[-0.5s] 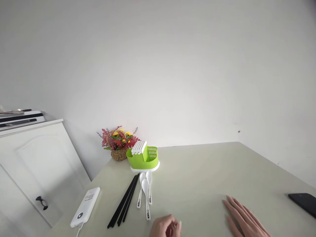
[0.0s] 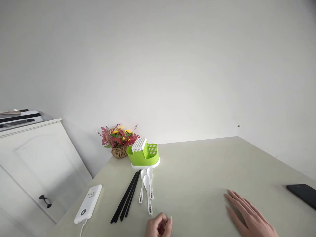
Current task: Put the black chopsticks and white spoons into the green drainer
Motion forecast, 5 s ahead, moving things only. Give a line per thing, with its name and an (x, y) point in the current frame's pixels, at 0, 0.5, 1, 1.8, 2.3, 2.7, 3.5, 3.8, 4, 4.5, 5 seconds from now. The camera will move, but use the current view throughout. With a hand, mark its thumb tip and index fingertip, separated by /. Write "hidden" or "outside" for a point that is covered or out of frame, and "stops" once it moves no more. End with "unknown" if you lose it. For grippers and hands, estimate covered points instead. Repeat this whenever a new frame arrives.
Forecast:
pair of black chopsticks: (124, 197) (124, 197) (124, 197) (130, 188) (131, 188) (132, 186) (143, 174) (149, 169) (169, 173) (188, 177) (187, 180)
pair of black chopsticks: (131, 196) (131, 196) (131, 196) (134, 188) (134, 188) (133, 186) (144, 174) (150, 168) (170, 173) (189, 177) (188, 180)
pair of black chopsticks: (128, 196) (128, 196) (128, 196) (132, 188) (132, 188) (133, 186) (144, 174) (149, 169) (169, 173) (188, 177) (188, 180)

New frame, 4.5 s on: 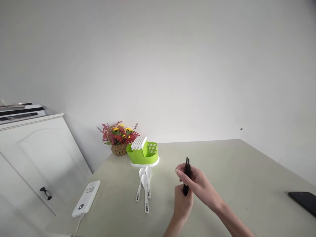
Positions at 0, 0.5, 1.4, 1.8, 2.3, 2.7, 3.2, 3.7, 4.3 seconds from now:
bunch of white spoons: (145, 185) (145, 185) (145, 185) (145, 185) (148, 175) (147, 177) (162, 176) (206, 180) (204, 183)
pair of black chopsticks: (186, 178) (185, 181) (183, 189) (181, 184) (181, 193) stops
pair of black chopsticks: (187, 178) (186, 181) (184, 189) (185, 188) (186, 192) stops
pair of black chopsticks: (187, 178) (186, 181) (183, 189) (182, 185) (183, 193) stops
left hand: (195, 184)/(187, 194) (193, 189)/(194, 198) (192, 205)/(184, 186) (193, 209)/(185, 188) (151, 186)/(142, 177) (145, 185)/(141, 185) (156, 191)/(159, 183) (202, 202)/(204, 187) (203, 203)/(205, 195)
right hand: (178, 171)/(177, 173) (178, 161)/(182, 174) (177, 172)/(180, 169) (193, 175)/(191, 170) (201, 182)/(199, 181) (202, 183)/(199, 182) (201, 181)/(199, 181) (211, 173)/(204, 168) (207, 176)/(201, 171)

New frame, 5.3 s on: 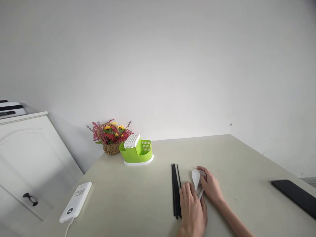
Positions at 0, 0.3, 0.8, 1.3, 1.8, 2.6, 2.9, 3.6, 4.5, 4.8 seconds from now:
green drainer with white rack: (136, 151) (136, 151) (136, 151) (136, 151) (139, 151) (160, 147) (176, 147) (184, 150) stops
bunch of white spoons: (197, 180) (196, 181) (198, 182) (201, 184) (198, 189) stops
pair of black chopsticks: (174, 190) (174, 190) (174, 190) (174, 190) (174, 190) (174, 190) (174, 190) (174, 190) (170, 202) (164, 200)
left hand: (200, 198)/(194, 184) (203, 199)/(196, 184) (207, 201)/(196, 183) (208, 201)/(194, 180) (140, 145)/(136, 139) (167, 143)/(163, 136) (183, 143)/(180, 137) (183, 150)/(185, 142) (168, 190)/(166, 194) (164, 190)/(163, 193)
right hand: (202, 176)/(197, 169) (202, 176)/(197, 170) (205, 174)/(200, 168) (211, 172)/(207, 169) (222, 183)/(222, 179) (226, 193)/(224, 187) (226, 194)/(224, 187) (227, 194)/(224, 189) (226, 184)/(223, 179) (204, 162)/(197, 151)

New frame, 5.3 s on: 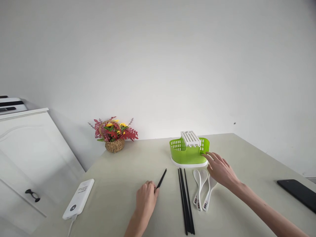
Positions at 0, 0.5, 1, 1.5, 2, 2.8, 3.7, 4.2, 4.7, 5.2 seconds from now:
pair of black chopsticks: (159, 184) (162, 182) (175, 179) (176, 180) (181, 125) (179, 139) stops
pair of black chopsticks: (188, 201) (188, 201) (188, 201) (188, 201) (188, 201) (188, 201) (186, 198) (185, 204) (177, 201) (178, 202)
left hand: (155, 189)/(155, 190) (155, 189)/(158, 191) (175, 181)/(178, 182) (179, 190)/(179, 189) (162, 161)/(162, 164) (164, 166)/(165, 173) (166, 171)/(166, 176) stops
right hand: (210, 164)/(202, 155) (199, 171)/(194, 164) (171, 170)/(175, 176) (174, 165)/(179, 173) (191, 107)/(192, 116) (179, 122)/(180, 122) (184, 190)/(185, 183) (179, 192)/(180, 184) (171, 181)/(174, 176) (173, 183)/(175, 178)

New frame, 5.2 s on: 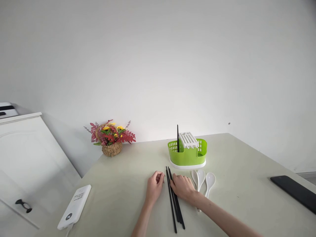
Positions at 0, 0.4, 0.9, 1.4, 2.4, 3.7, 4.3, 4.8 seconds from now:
pair of black chopsticks: (178, 204) (179, 204) (180, 205) (184, 204) (189, 190) (174, 138) (176, 139) (177, 140)
left hand: (165, 174)/(164, 179) (164, 174)/(164, 179) (164, 174)/(164, 179) (164, 173)/(164, 179) (179, 159)/(183, 163) (177, 124)/(176, 128) (180, 128)/(178, 128) (171, 166)/(165, 169)
right hand: (172, 186)/(174, 180) (169, 186)/(171, 179) (169, 186)/(171, 179) (170, 182)/(171, 176) (184, 178)/(183, 190) (223, 178)/(220, 177) (223, 178)/(219, 179) (221, 184)/(218, 182)

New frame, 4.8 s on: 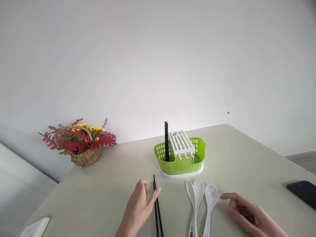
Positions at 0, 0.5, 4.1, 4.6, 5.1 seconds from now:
pair of black chopsticks: (158, 208) (146, 201) (160, 141) (163, 142) (163, 145)
left hand: (157, 187)/(149, 188) (131, 224)/(136, 222) (165, 138)/(161, 137) (164, 140)/(161, 137) (176, 194)/(172, 190)

